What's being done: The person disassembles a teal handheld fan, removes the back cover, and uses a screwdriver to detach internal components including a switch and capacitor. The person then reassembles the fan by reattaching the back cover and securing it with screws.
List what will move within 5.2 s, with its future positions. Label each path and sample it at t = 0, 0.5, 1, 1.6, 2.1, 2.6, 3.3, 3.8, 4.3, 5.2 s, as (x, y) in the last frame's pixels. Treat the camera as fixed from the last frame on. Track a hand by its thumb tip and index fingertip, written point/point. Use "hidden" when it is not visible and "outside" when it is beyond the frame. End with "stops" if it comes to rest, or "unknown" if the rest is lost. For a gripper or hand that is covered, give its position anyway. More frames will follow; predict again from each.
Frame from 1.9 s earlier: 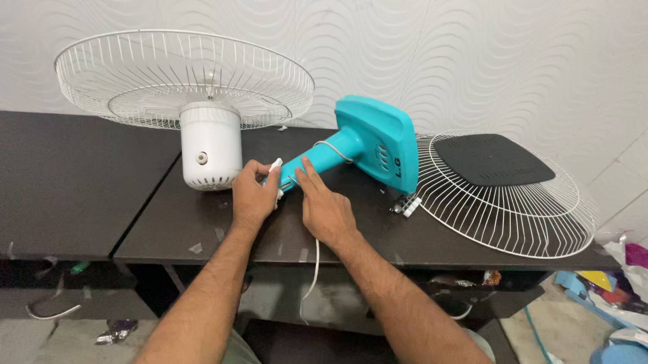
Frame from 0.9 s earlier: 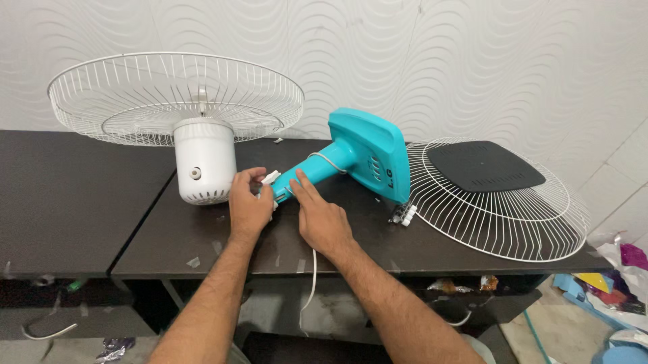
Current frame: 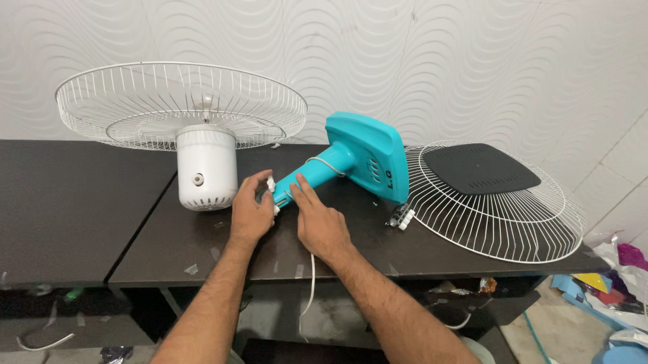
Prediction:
left hand: (268, 189)/(267, 172) (280, 188)/(267, 176) (275, 187)/(269, 175) (262, 192)/(271, 180) (281, 184)/(282, 180) (269, 189)/(258, 175) (260, 183)/(252, 171) (266, 189)/(258, 180) (260, 181)/(258, 178) (280, 182)/(270, 183)

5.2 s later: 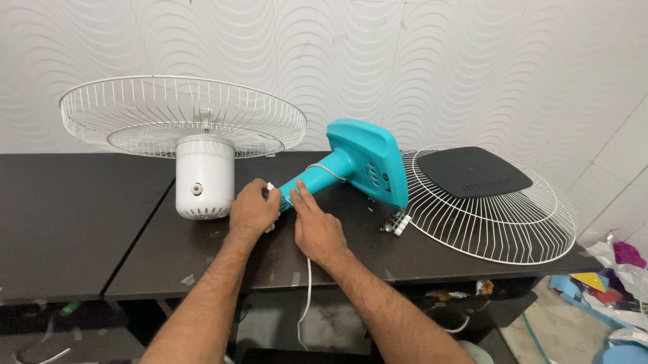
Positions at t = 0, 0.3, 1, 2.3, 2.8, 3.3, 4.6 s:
left hand: (275, 190)/(265, 191) (269, 190)/(266, 185) (277, 181)/(266, 180) (283, 191)/(265, 201) (278, 195)/(280, 188) (275, 183)/(265, 200) (275, 184)/(267, 196)

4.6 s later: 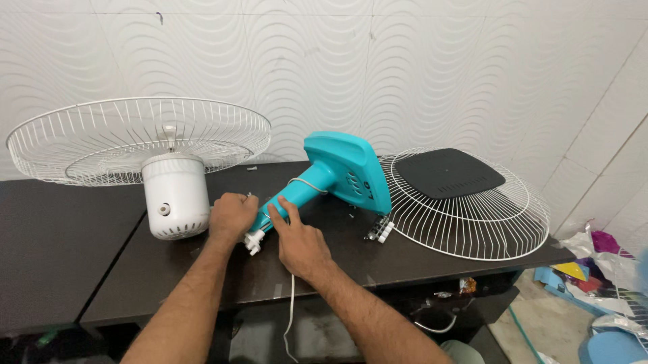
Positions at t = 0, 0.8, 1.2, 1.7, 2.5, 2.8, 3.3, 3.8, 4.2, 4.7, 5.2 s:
left hand: (255, 197)/(248, 210) (256, 193)/(254, 196) (258, 200)/(245, 217) (253, 203)/(258, 199) (248, 204)/(260, 204) (253, 200)/(264, 204) (263, 214)/(251, 216) (243, 201)/(254, 203) (236, 201)/(248, 207) (254, 209)/(246, 221) (254, 209)/(258, 197)

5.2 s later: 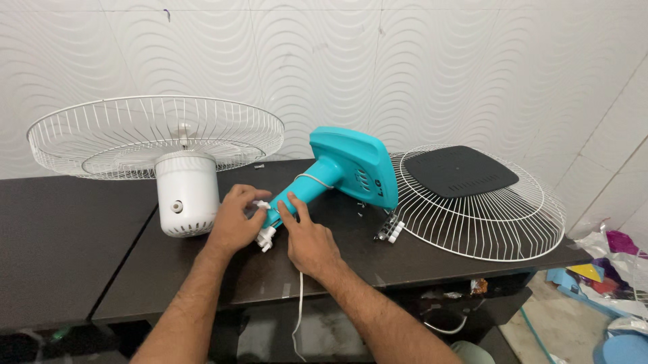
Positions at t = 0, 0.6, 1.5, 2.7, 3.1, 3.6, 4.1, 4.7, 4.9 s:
green-handled screwdriver: hidden hidden hidden hidden hidden hidden (309, 210) (289, 222) (289, 224)
left hand: (262, 208)/(266, 196) (254, 188)/(248, 184) (274, 238)/(249, 215) (262, 247)/(247, 214) (253, 247)/(238, 216) (261, 245)/(235, 208) (261, 248)/(242, 216) (259, 238)/(246, 214) (261, 235)/(249, 213)
right hand: (293, 236)/(281, 203) (294, 236)/(282, 202) (291, 235)/(280, 202) (294, 237)/(278, 203) (292, 227)/(283, 204) (292, 220)/(297, 199) (300, 211)/(304, 214) (285, 225)/(289, 226) (285, 228)/(290, 230)

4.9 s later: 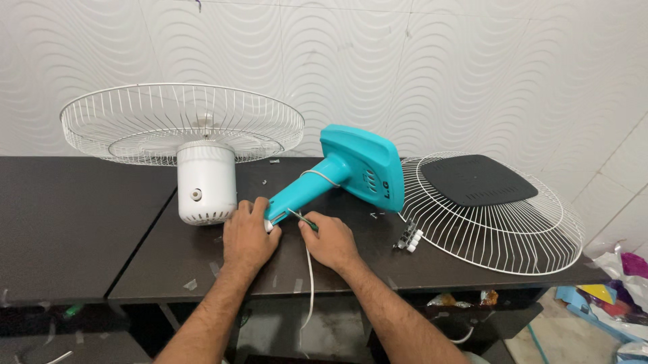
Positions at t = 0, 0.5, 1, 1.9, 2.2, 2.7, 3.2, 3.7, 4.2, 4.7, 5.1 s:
teal fan base with stand: (338, 172) (348, 177) (350, 177) (350, 178) (350, 176) (350, 176) (344, 173) (347, 171) (357, 180) stops
green-handled screwdriver: (305, 220) (305, 205) (299, 190) (278, 182) (274, 180) (272, 178) (270, 178) (272, 190) (274, 185) (273, 182) (266, 182)
left hand: (276, 229)/(266, 206) (287, 228)/(263, 200) (282, 226)/(266, 204) (285, 226)/(268, 205) (285, 226)/(269, 205) (286, 227)/(269, 205) (278, 215)/(267, 193) (272, 171)/(271, 167) (274, 175)/(274, 170) (280, 180)/(270, 185) (277, 181)/(262, 159)
right hand: (301, 223)/(305, 226) (311, 210)/(308, 211) (299, 192)/(298, 186) (275, 182)/(277, 184) (270, 179)/(273, 181) (266, 179)/(270, 180) (267, 182)/(271, 182) (276, 211)/(276, 191) (298, 229)/(285, 194) stops

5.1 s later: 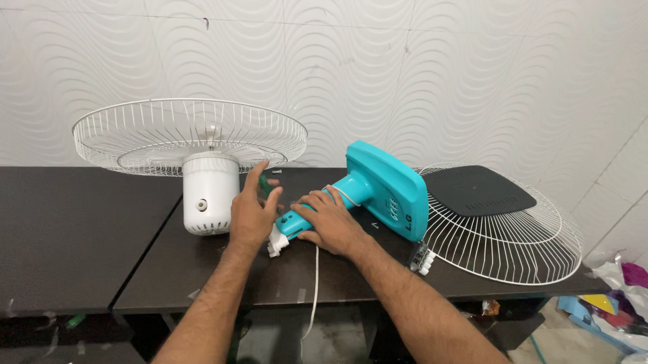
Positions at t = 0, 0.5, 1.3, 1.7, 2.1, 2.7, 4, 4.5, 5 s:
teal fan base with stand: (361, 190) (361, 190) (365, 189) (361, 176) (334, 170) (341, 183) (362, 190) stops
green-handled screwdriver: (269, 192) (278, 198) (275, 192) (273, 197) (239, 188) (248, 196) (276, 198) (276, 197) (280, 201)
left hand: (280, 191)/(266, 170) (277, 182)/(279, 167) (281, 184)/(279, 171) (274, 187)/(276, 168) (240, 185)/(235, 168) (242, 191)/(246, 164) (279, 183)/(274, 173) (276, 180)/(278, 167) (277, 183)/(282, 167)
right hand: (301, 239)/(292, 206) (300, 238)/(292, 205) (300, 234)/(294, 202) (300, 232)/(291, 201) (272, 230)/(262, 197) (276, 235)/(267, 203) (296, 238)/(291, 203) stops

